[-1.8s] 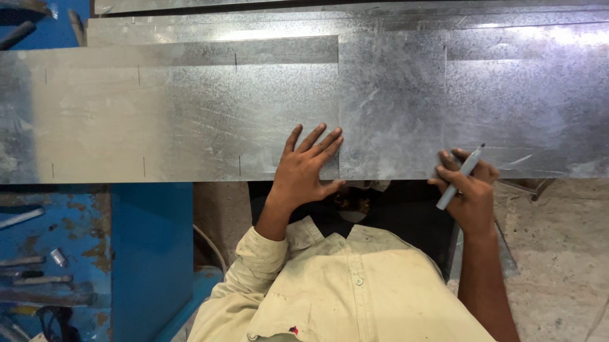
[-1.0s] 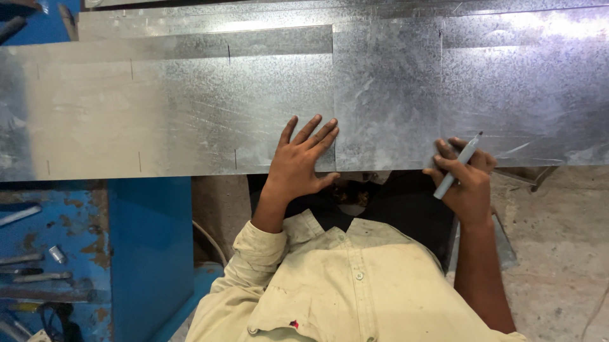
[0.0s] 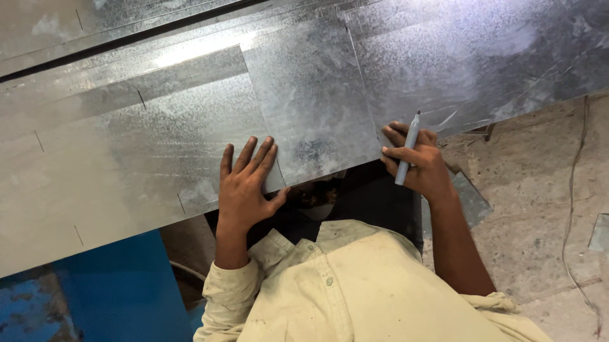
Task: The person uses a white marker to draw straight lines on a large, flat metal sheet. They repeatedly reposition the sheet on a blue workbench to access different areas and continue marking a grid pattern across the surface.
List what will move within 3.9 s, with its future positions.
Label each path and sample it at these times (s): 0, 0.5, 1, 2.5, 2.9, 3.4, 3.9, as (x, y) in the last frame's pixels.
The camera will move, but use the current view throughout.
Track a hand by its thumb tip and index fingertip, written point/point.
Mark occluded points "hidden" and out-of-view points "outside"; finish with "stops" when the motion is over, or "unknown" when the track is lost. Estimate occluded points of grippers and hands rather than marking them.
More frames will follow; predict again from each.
white marker: (407, 149) (409, 148) (450, 128) (389, 37) (398, 35) (389, 33) (417, 124)
small rectangular metal template: (312, 100) (314, 100) (317, 102) (321, 96) (323, 95) (322, 95) (327, 88)
left hand: (287, 186)/(275, 144) (285, 185)/(274, 143) (301, 183)/(270, 126) (330, 136)/(343, 57) stops
right hand: (383, 159)/(384, 150) (384, 157)/(385, 149) (431, 128)/(429, 117) (369, 27)/(374, 35) (381, 20)/(382, 28) (369, 19)/(372, 26) (405, 108)/(406, 110)

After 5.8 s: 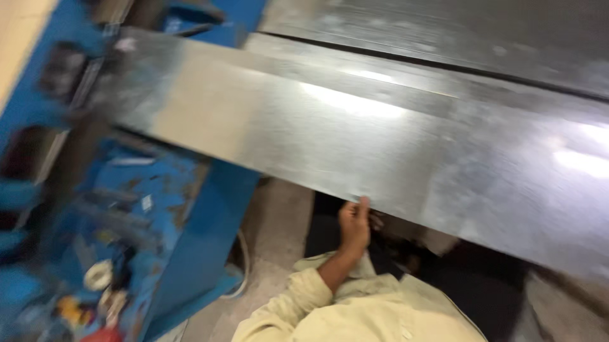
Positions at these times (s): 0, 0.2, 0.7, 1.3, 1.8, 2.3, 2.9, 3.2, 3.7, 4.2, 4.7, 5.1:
white marker: hidden hidden (545, 266) (507, 242) (517, 266) (536, 260) (540, 261) (543, 262) (544, 260) (546, 279) (546, 277) (545, 274)
small rectangular metal template: (476, 176) (476, 176) (476, 176) (432, 168) (471, 190) (487, 179) (490, 179) (491, 178) (491, 177) (479, 176) stops
long galvanized metal sheet: (352, 147) (393, 162) (456, 175) (389, 161) stops
left hand: (364, 196)/(369, 209) (349, 195)/(355, 209) (277, 175)/(281, 190) (422, 158)/(389, 130) (404, 243)/(419, 187) (411, 234)/(425, 180) (411, 233)/(425, 184) (414, 233)/(425, 184) (414, 231)/(427, 199) (408, 230)/(421, 202) stops

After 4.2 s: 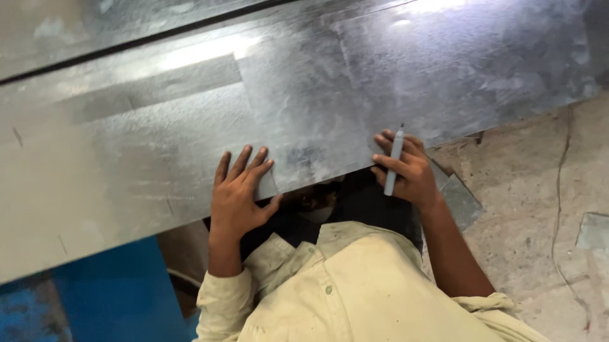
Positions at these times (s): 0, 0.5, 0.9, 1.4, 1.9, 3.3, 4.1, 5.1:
white marker: (394, 161) (393, 159) (392, 157) (396, 156) (394, 162) (390, 48) (373, 39) (418, 146)
small rectangular metal template: (304, 107) (300, 109) (304, 106) (316, 100) (316, 100) (316, 103) (309, 101) (305, 105)
left hand: (278, 193)/(270, 162) (275, 191)/(267, 162) (276, 191)/(268, 162) (278, 192)/(271, 160) (277, 190)/(271, 161) (332, 141)/(327, 68) (325, 134)/(334, 57) (331, 131)/(338, 54)
right hand: (374, 169)/(376, 157) (371, 163)/(372, 157) (373, 161)/(373, 155) (374, 162)/(377, 153) (372, 161)/(377, 158) (375, 41)/(380, 33) (356, 33)/(360, 30) (402, 137)/(404, 135)

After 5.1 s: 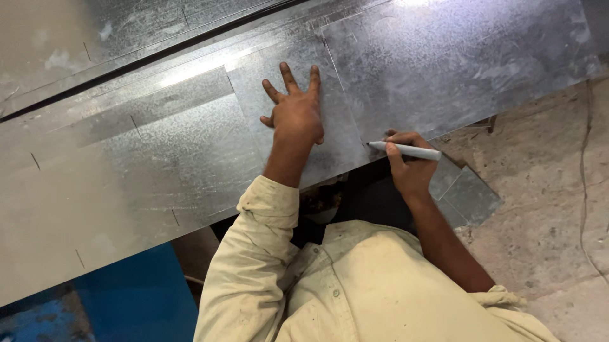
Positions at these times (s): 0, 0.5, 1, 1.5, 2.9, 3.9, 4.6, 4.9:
white marker: (405, 150) (399, 156) hidden hidden (354, 153) (362, 168) stops
small rectangular metal template: (298, 114) (298, 111) (293, 105) (293, 105) (295, 113) (305, 110) stops
long galvanized metal sheet: (226, 154) (226, 154) (220, 146) (178, 162) (206, 162) stops
left hand: (318, 142)/(317, 66) (315, 139)/(318, 67) (262, 207)/(261, 211) (229, 192)/(242, 206) (269, 182)/(231, 148) (279, 192)/(271, 167) (277, 193)/(259, 159) (277, 194)/(263, 162)
right hand: (389, 142)/(391, 141) (383, 147)/(387, 143) (402, 137)/(395, 102) (396, 119)/(371, 111) (336, 175)/(337, 144) (343, 167)/(347, 156) (341, 167)/(351, 158) (341, 168)/(351, 159)

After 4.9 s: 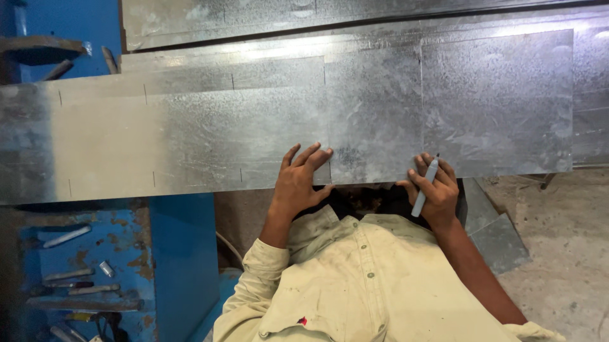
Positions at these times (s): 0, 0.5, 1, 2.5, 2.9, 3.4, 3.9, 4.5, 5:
white marker: (425, 186) (427, 182) (437, 185) (450, 86) (443, 74) (436, 88) (440, 69) (444, 62) (456, 181)
small rectangular metal template: (376, 117) (373, 114) (369, 117) (377, 121) (377, 117) (378, 118) (379, 120) (377, 117) (393, 110)
left hand: (332, 185)/(329, 152) (330, 183)/(332, 160) (326, 183)/(327, 162) (397, 147)/(387, 103) (402, 139)/(396, 102) (402, 134)/(395, 97) (400, 137)/(393, 101) (400, 135)/(394, 99) (405, 140)/(400, 105)
right hand: (399, 179)/(411, 173) (400, 178)/(412, 170) (416, 180)/(419, 173) (440, 70)/(439, 65) (429, 63)/(429, 66) (423, 74)/(424, 77) (423, 57)/(425, 61) (429, 57)/(428, 62) (443, 165)/(444, 165)

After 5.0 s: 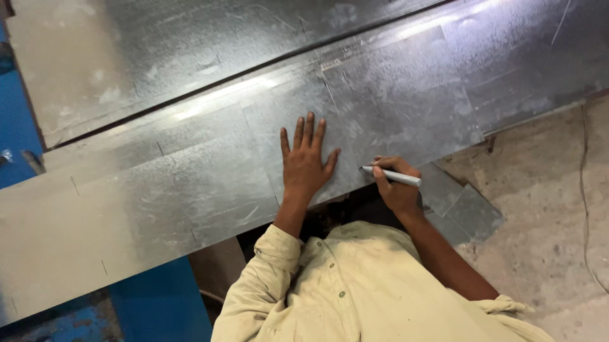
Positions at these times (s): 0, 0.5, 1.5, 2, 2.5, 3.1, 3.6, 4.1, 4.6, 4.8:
white marker: (392, 176) (385, 183) (466, 134) (451, 151) (386, 158) (380, 162) (374, 183) (364, 189) (361, 188) (358, 185)
small rectangular metal template: (300, 140) (304, 144) (222, 198) (222, 198) (222, 198) (205, 200) (233, 194) (302, 169) (293, 160) (292, 157)
long galvanized metal sheet: (224, 184) (224, 184) (212, 188) (208, 189) (162, 201) (146, 212) (161, 209) (175, 202) stops
left hand: (337, 150)/(322, 119) (335, 150)/(319, 120) (269, 224)/(284, 231) (270, 218)/(284, 228) (198, 245)/(214, 250) (225, 182)/(188, 182) (241, 187)/(198, 185) (297, 211)/(259, 176) (297, 223)/(276, 185) (293, 218)/(284, 188)
right hand: (376, 164)/(377, 164) (368, 173)/(371, 169) (450, 127)/(452, 120) (436, 133)/(440, 128) (377, 149)/(375, 142) (368, 156)/(368, 149) (351, 192)/(354, 170) (345, 218)/(343, 182) (340, 207)/(344, 180) (337, 203)/(340, 176)

